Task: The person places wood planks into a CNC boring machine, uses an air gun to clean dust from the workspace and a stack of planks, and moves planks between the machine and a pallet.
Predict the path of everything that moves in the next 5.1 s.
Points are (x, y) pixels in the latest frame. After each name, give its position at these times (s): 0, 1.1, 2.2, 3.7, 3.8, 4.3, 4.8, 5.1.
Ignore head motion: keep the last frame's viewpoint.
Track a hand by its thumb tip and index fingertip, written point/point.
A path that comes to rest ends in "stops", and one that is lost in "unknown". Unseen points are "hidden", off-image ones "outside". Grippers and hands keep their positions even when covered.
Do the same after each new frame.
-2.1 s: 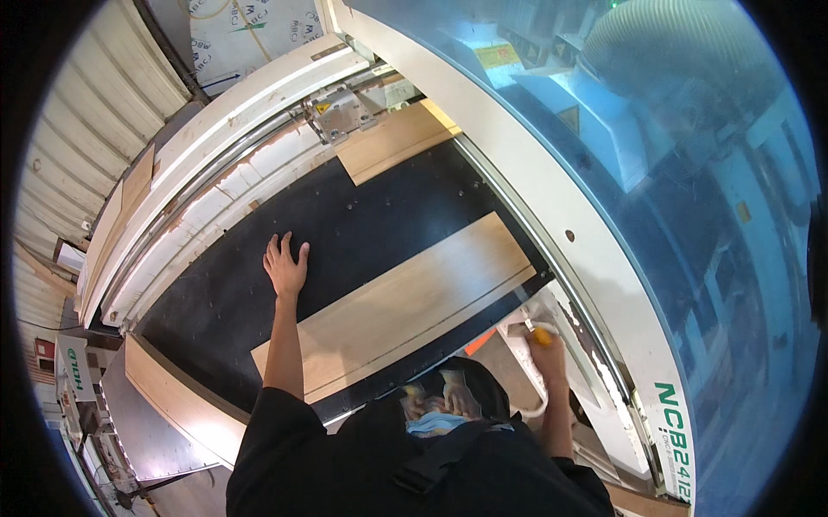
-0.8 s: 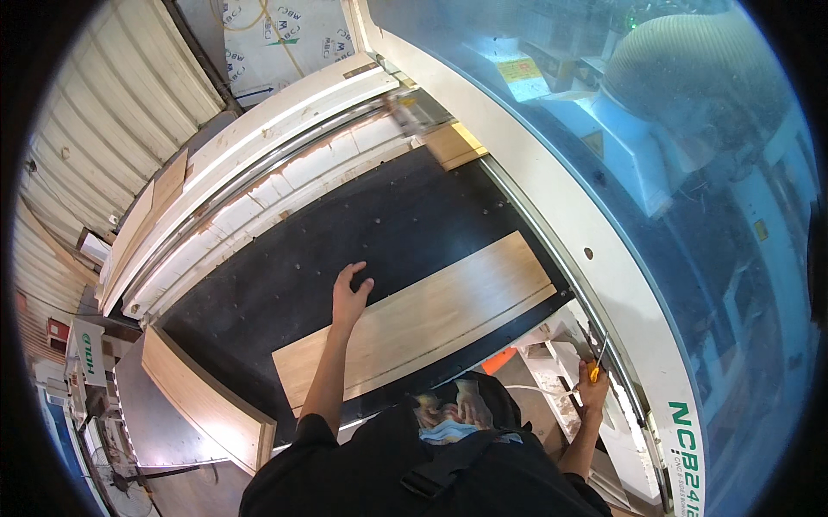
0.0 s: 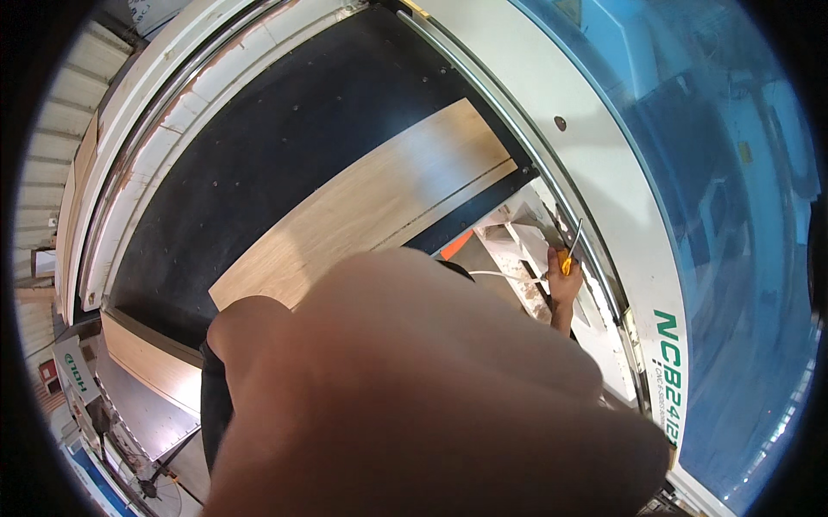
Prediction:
left hand: (599, 494)/(534, 457) (572, 444)/(514, 395) (403, 133)/(403, 166) (269, 165)/(272, 188) (268, 162)/(274, 186) (283, 151)/(294, 178) (293, 159)/(299, 185) (296, 158)/(303, 190)

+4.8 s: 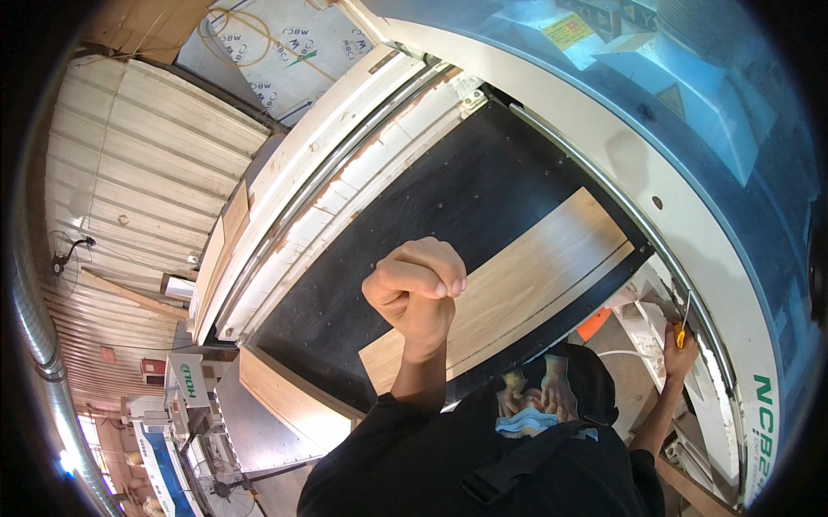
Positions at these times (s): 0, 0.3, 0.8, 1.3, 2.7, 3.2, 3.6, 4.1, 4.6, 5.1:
left hand: (437, 278)/(442, 292) (439, 276)/(445, 294) (441, 252)/(426, 272) (431, 245)/(417, 261) (470, 264)/(475, 278) (432, 263)/(417, 249) (390, 302)/(344, 289) (378, 326)/(328, 339) (365, 344)/(317, 340) (373, 356)/(316, 349)
right hand: (670, 326)/(677, 325) (672, 327)/(678, 325) (671, 326)/(677, 323) (671, 327)/(678, 324) (671, 326)/(679, 324) (692, 338)/(704, 330) (445, 344)/(432, 281) (355, 340)/(366, 340) (361, 372)/(359, 355) (341, 367)/(368, 378)

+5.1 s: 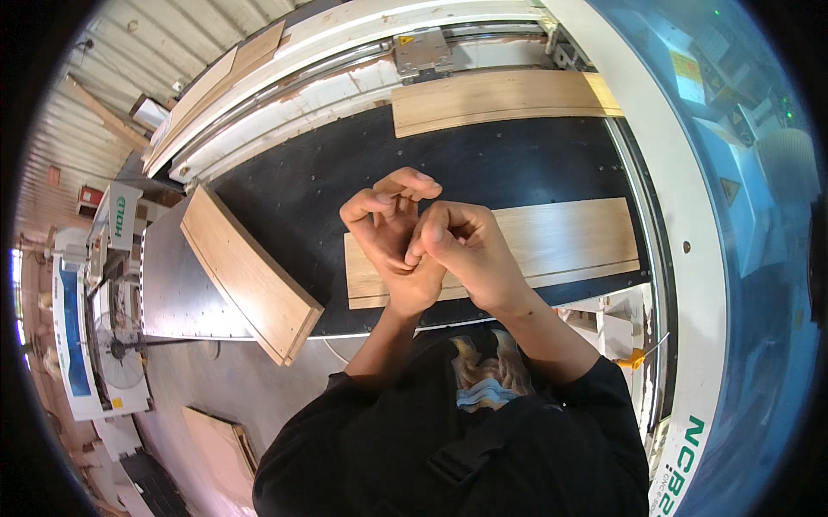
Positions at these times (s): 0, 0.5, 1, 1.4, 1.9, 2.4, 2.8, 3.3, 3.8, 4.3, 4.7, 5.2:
yellow air blow gun: (634, 359) (634, 359) (634, 359) (634, 359) (634, 359) (629, 368) (646, 341) (576, 272) (594, 274) (535, 308) (660, 339) (631, 379)
grooved light wood plank: (507, 98) (507, 98) (507, 98) (507, 98) (507, 98) (511, 98) (502, 116) (478, 151) (486, 151) (491, 150) stops
left hand: (462, 237)/(385, 200) (462, 290)/(395, 227) (442, 275)/(394, 227) (442, 298)/(403, 237) (506, 219)/(520, 185) (507, 109)/(496, 88) (495, 135)/(488, 113) (482, 182)/(473, 154) (481, 187)/(472, 157) (480, 193)/(475, 164) (477, 195)/(473, 165) (469, 186)/(468, 163)
right hand: (420, 235)/(427, 262) (425, 282)/(417, 301) (418, 288)/(400, 288) (415, 293)/(409, 295) (614, 289)/(617, 287) (616, 364)/(629, 372) (644, 330)/(648, 322) (556, 271)/(562, 285) (580, 273)/(584, 283) (523, 310)/(532, 309) (659, 322)/(644, 331) (629, 368)/(631, 374)

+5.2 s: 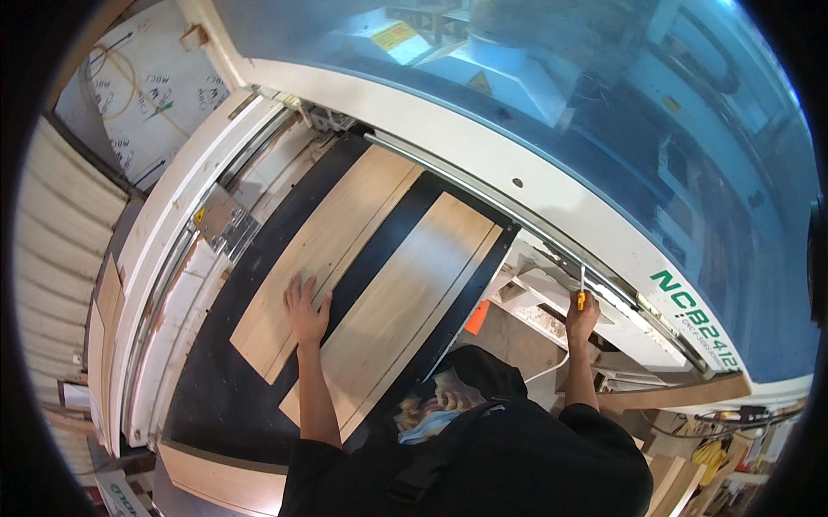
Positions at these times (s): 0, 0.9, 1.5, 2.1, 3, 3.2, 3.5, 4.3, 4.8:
grooved light wood plank: (323, 252) (322, 251) (310, 269) (323, 340) (240, 491) (234, 507) (229, 496) (213, 467) (213, 467)
grooved light wood plank: (392, 314) (392, 314) (392, 314) (392, 314) (392, 314) (392, 314) (383, 331) (318, 232) (305, 209)
left hand: (328, 294)/(313, 278) (276, 363)/(252, 361) (293, 358)/(266, 360) (257, 425)/(256, 432) (277, 473)/(259, 489) (285, 492)/(274, 506) (270, 498)/(262, 509) (285, 333)/(265, 323) (272, 298)/(266, 287)
right hand: (572, 293)/(579, 295) (545, 279)/(563, 264) (408, 169)/(404, 154) (429, 191)/(446, 187) (367, 415)/(363, 413) (367, 408)/(362, 402) (407, 365)/(379, 346) (335, 254)/(321, 230) (330, 213)/(334, 184)

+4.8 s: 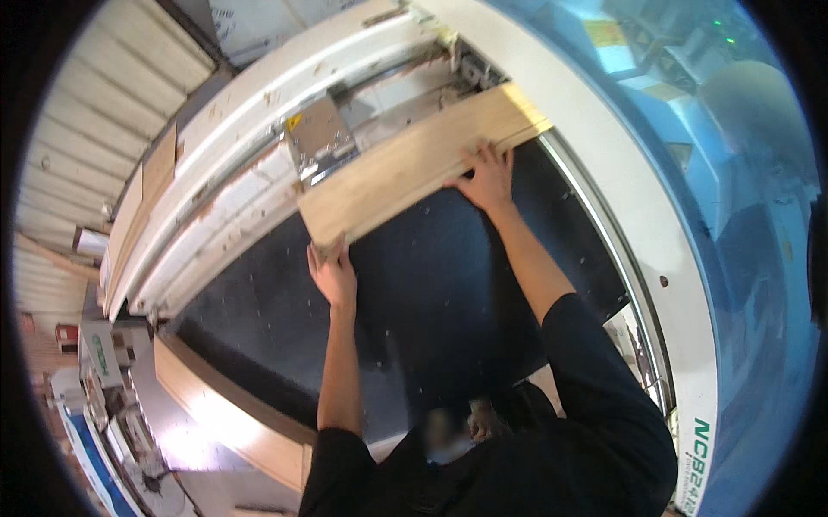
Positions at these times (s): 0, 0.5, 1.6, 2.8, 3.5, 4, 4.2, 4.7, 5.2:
yellow air blow gun: hidden hidden hidden (630, 384) (515, 434) (495, 507) (477, 516) outside outside
grooved light wood plank: (420, 162) (427, 150) (425, 149) (490, 132) (490, 132) (490, 132) (490, 132) (490, 132) hidden
left hand: (346, 246)/(343, 232) (349, 228)/(333, 213) (357, 221)/(335, 204) (344, 215)/(320, 197) (356, 207)/(340, 194) (363, 201)/(345, 186) (413, 235)/(395, 216) (545, 412)/(549, 398) (538, 427)/(533, 422)
right hand: (448, 179)/(463, 148) (459, 165)/(500, 132) (470, 161)/(504, 129) (622, 386)/(638, 384) (505, 440)/(507, 434) (502, 502)/(490, 504) (488, 512)/(474, 511) (503, 516)/(489, 515) outside

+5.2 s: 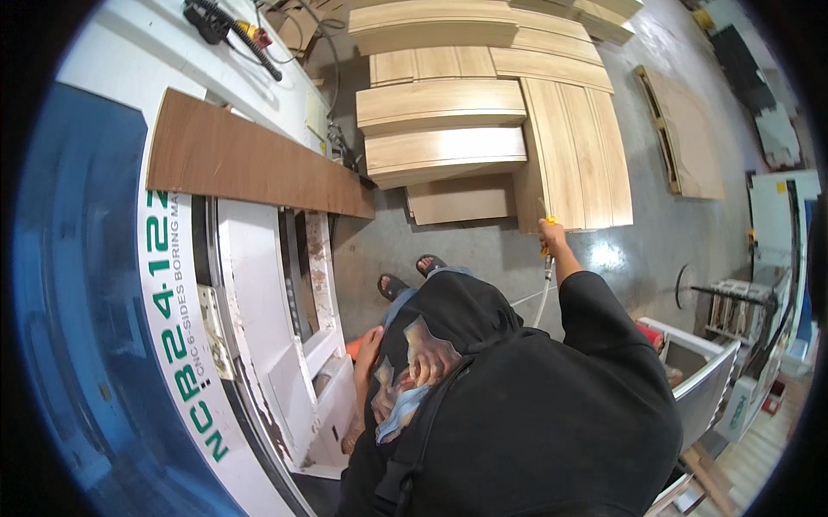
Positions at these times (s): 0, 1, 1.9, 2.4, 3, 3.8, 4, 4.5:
yellow air blow gun: (550, 224) (518, 215) (434, 158) (509, 154) (443, 173) (492, 199) (472, 196) (511, 209)
left hand: (383, 330)/(386, 327) (374, 317)/(370, 318) (397, 172)/(391, 158) (388, 165)/(381, 150) (387, 159)/(380, 145) (393, 159)/(385, 144) stops
right hand: (537, 220)/(539, 232) (511, 210)/(508, 224) (427, 159)/(430, 163) (502, 152)/(507, 154) (442, 177)/(449, 181) (480, 192)/(479, 199) (464, 191)/(464, 198) (504, 202)/(500, 209)

